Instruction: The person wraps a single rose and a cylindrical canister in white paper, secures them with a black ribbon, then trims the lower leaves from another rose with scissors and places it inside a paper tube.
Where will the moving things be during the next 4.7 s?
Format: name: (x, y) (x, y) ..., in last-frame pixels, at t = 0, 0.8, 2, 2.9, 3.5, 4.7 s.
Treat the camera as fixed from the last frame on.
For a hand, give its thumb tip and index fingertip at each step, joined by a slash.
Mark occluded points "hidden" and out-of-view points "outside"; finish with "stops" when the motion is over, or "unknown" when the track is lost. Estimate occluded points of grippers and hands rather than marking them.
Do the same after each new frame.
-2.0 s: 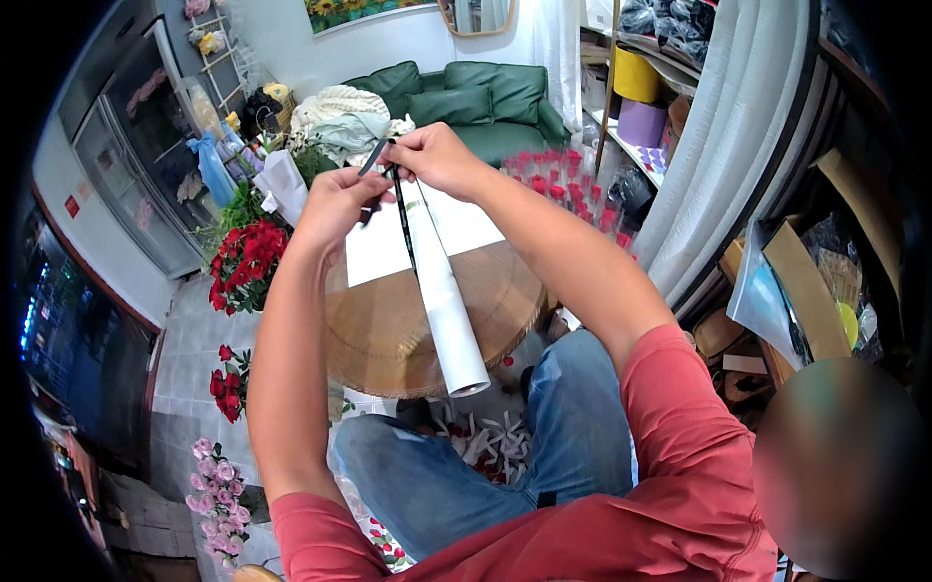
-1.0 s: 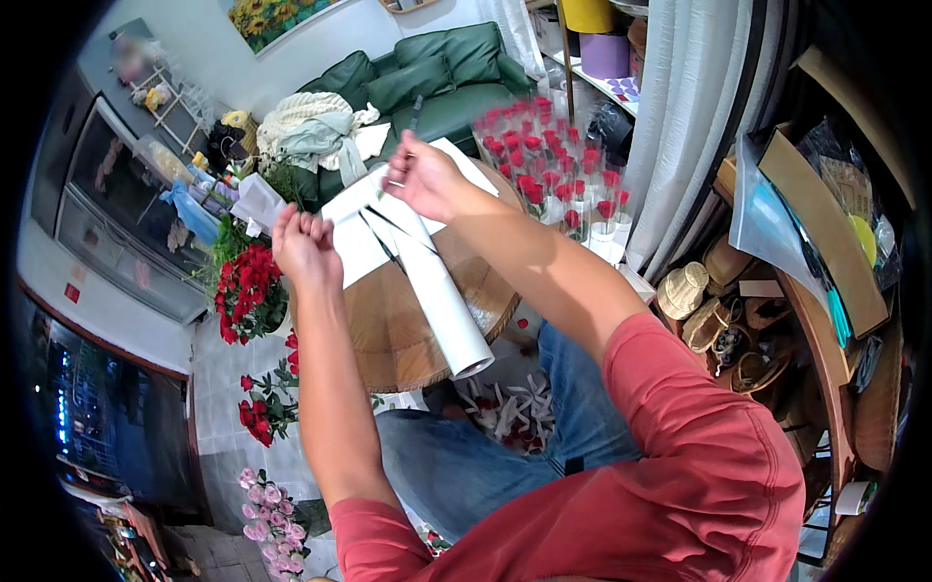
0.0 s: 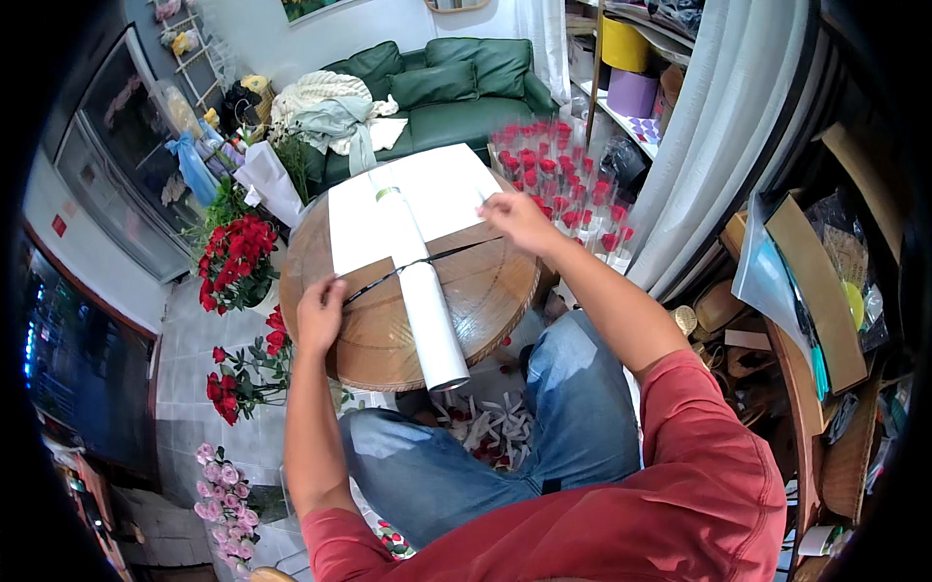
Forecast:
white paper wrapping tube with clear film: (415, 266) (415, 266) (415, 266) (372, 234) (372, 239) (306, 198)
black ribbon: (415, 262) (408, 259) (414, 256) (380, 233) (414, 256) (319, 200)
green-labelled spray can: hidden hidden (462, 354) (435, 350) hidden (395, 301)
green-labelled spray can: (392, 204) (392, 204) (392, 204) (300, 104) (324, 110) outside
left hand: (328, 284)/(325, 279) (389, 268)/(397, 278) (352, 289)/(352, 296) (343, 138)/(334, 131) (367, 151)/(339, 132) (270, 43)/(268, 48)
right hand: (482, 201)/(485, 218) (389, 229)/(407, 238) (485, 213)/(492, 219) (404, 318)/(418, 255) (390, 314)/(393, 259) (384, 320)/(392, 275)

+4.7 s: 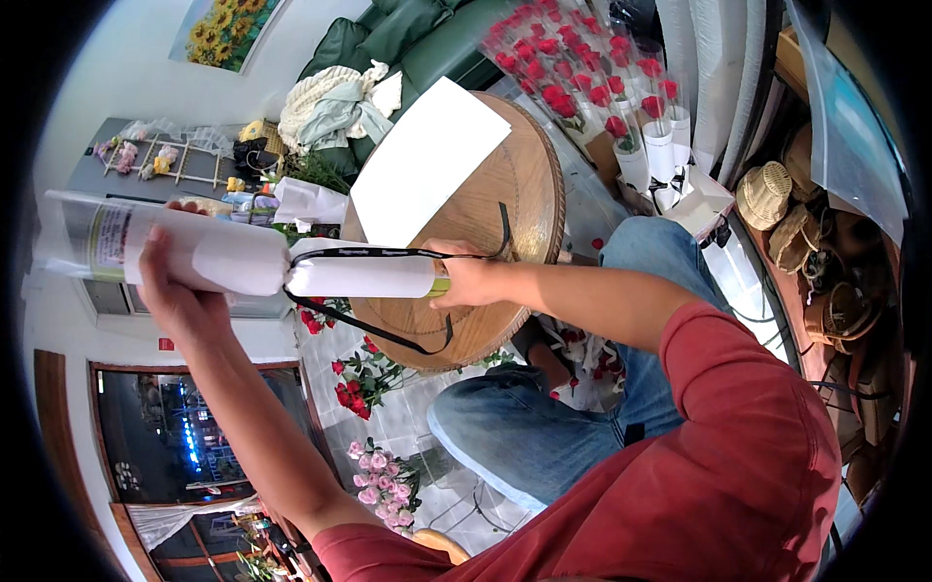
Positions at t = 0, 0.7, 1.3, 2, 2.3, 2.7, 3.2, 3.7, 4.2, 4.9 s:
white paper wrapping tube with clear film: (284, 269) (298, 270) (255, 274) (252, 270) (175, 328) (210, 308) (233, 268) (172, 296) (273, 327) (442, 262)
black ribbon: (296, 262) (311, 264) (265, 267) (263, 262) (190, 342) (230, 349) (239, 279) (200, 318) (284, 323) (435, 269)
green-labelled spray can: (437, 278) (440, 281) (428, 275) (422, 277) (410, 220) (442, 149) (432, 163) (437, 162) (445, 162) (445, 162)
green-labelled spray can: (116, 243) (131, 243) (84, 268) (82, 266) hidden (248, 238) (336, 276) stops
left hand: (157, 231)/(172, 207) (172, 236)/(185, 210) (118, 257)/(137, 223) (113, 263)/(132, 224) (71, 405)/(54, 332) (242, 285)/(232, 241) (301, 280)/(305, 264) (162, 301)/(170, 272) (222, 276)/(238, 246) (430, 271)/(411, 264)
right hand: (430, 303)/(422, 257) (431, 303)/(424, 258) (432, 304)/(421, 250) (433, 304)/(425, 254) (440, 255)/(446, 214) (455, 190)/(475, 149) (462, 201)/(468, 151) (461, 202)/(471, 148) (459, 182)/(476, 133) (451, 232)/(452, 223)

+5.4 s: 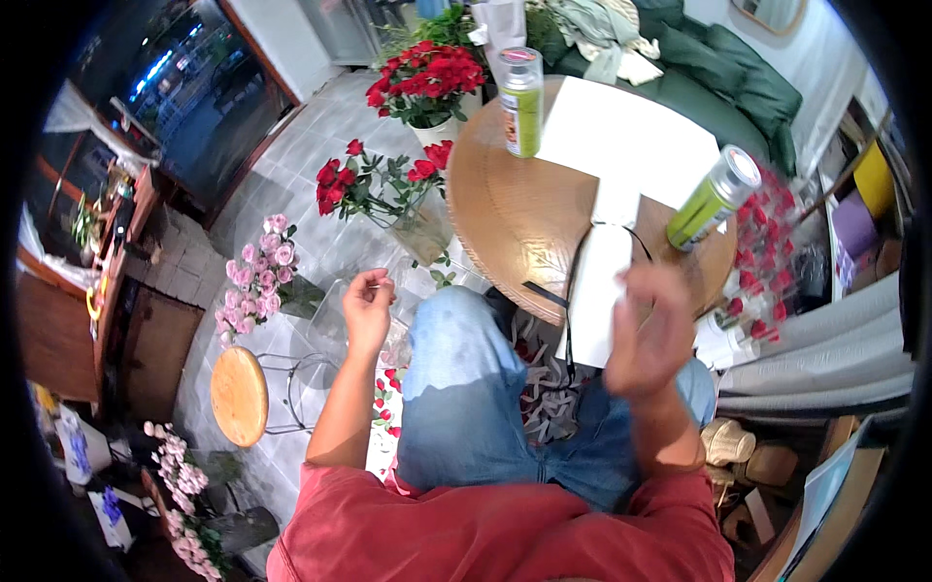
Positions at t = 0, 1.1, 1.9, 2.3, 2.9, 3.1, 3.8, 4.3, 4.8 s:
single red rose: hidden (333, 201) (265, 201) (312, 294) (369, 261) (364, 265) (355, 270) (409, 306) (378, 342)
left hand: (388, 281)/(386, 273) (358, 211)/(357, 211) (281, 188)/(281, 185) (337, 309)/(332, 293) (368, 319)/(364, 310) (369, 323)/(367, 320) (380, 358)/(365, 345) (405, 358)/(406, 353) (359, 363)/(353, 354)
right hand: (620, 299)/(633, 279) (359, 294)/(367, 271) (391, 266)/(397, 253) (379, 317)/(373, 298) (384, 316)/(380, 312) (384, 317)/(378, 312) (376, 334)/(374, 335) (386, 330)/(380, 310) (389, 348)/(378, 342)

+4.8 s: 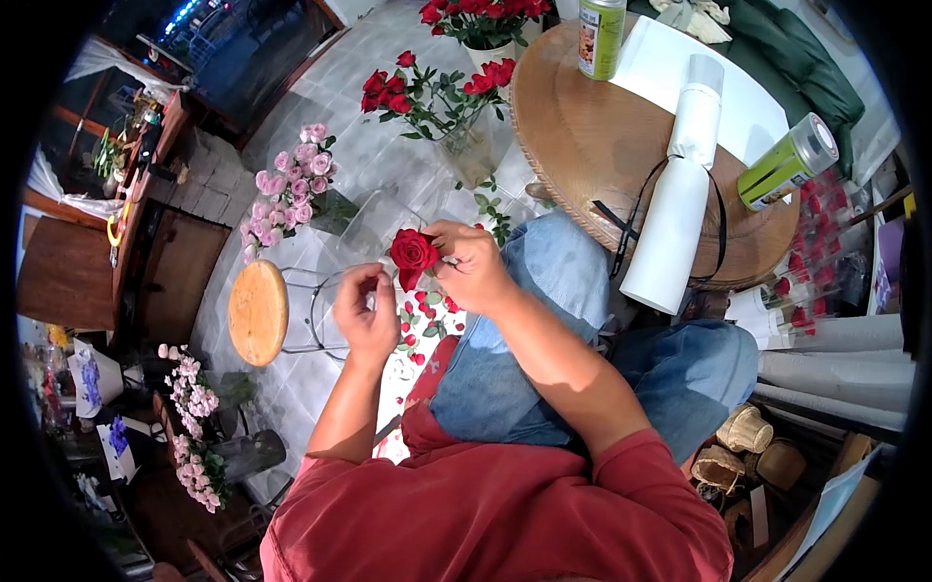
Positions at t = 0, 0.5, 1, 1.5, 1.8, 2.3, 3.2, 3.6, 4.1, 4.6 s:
single red rose: (414, 255) (410, 259) (407, 264) (416, 238) (421, 260) (483, 417) (490, 486) (505, 473) (451, 365) (445, 348)
left hand: (389, 277)/(384, 267) (394, 290)/(375, 273) (378, 280)/(366, 267) (390, 275)/(373, 260) (404, 301)/(393, 276) (452, 324)/(458, 303) (417, 322)/(428, 306) (429, 319)/(433, 304) (289, 363)/(211, 294) (391, 395)/(370, 405)
right hand: (426, 261)/(414, 253) (425, 262)/(417, 249) (425, 268)/(418, 256) (430, 254)/(424, 243) (440, 261)/(434, 245) (447, 410)/(427, 388) (488, 466)/(482, 469) (494, 443)/(483, 435) (473, 357)/(464, 335) (476, 344)/(465, 326)

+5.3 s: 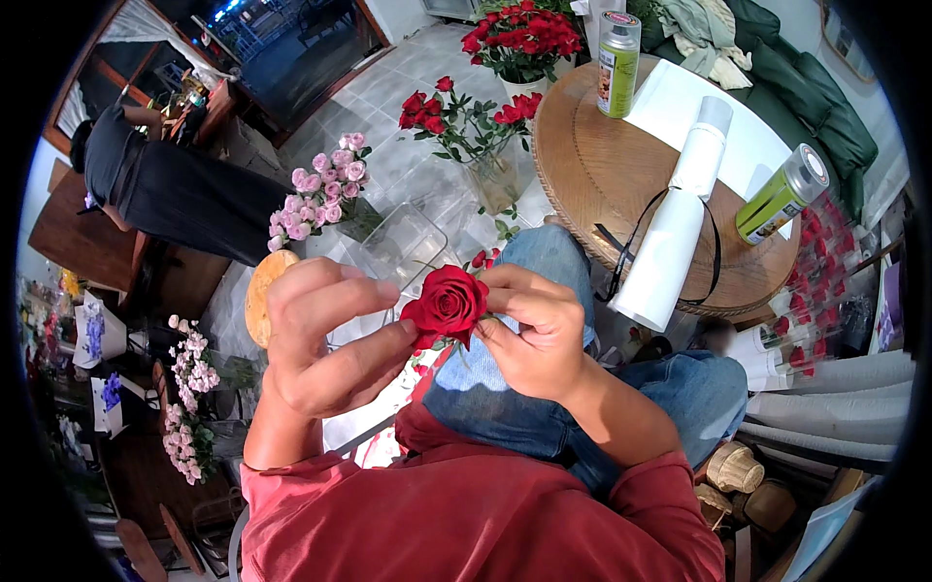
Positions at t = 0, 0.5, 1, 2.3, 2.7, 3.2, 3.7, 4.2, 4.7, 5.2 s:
single red rose: (449, 304) (456, 300) (435, 332) (447, 308) (442, 319) (442, 341) (451, 354) (490, 468) (476, 467) (600, 343)
left hand: (408, 334)/(406, 328) (366, 340)/(361, 331) (422, 373)/(422, 367) (380, 379)/(361, 369) (404, 370)/(391, 350) (471, 366)/(423, 296) (492, 375)/(458, 290) (556, 429)/(531, 372) (542, 441)/(532, 399) (511, 379)/(489, 270)
right hand: (475, 316)/(465, 299) (478, 310)/(470, 299) (476, 323)/(455, 306) (471, 309)/(464, 293) (466, 314)/(456, 299) (464, 329)/(452, 310) (466, 346)/(453, 324) (501, 417)/(483, 400) (489, 431)/(486, 415) (556, 341)/(550, 319)

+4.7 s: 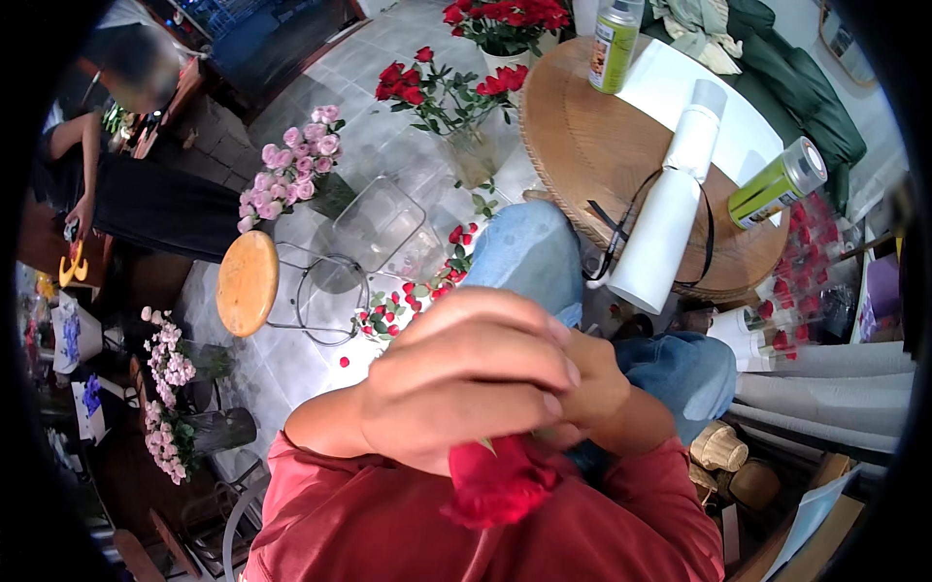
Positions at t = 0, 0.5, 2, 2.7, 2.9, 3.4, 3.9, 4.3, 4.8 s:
single red rose: (498, 477) (621, 338) (584, 242) (681, 277) (708, 284) (714, 287) (717, 236) (685, 224) (689, 209)
left hand: (573, 449)/(568, 408) (523, 374)/(505, 257) (479, 298)/(484, 294) (456, 308)/(464, 295) (452, 306)/(461, 296) (451, 313)/(460, 305) (439, 308)/(452, 308) (442, 328)/(445, 327) (447, 334)/(446, 331)
right hand: (504, 432)/(501, 416) (578, 336)/(566, 310) (516, 271)/(513, 254) (590, 288)/(602, 256) (625, 292)/(636, 260) (631, 299)/(643, 261) (561, 305)/(552, 269) (506, 327)/(493, 308) (512, 322)/(498, 307)

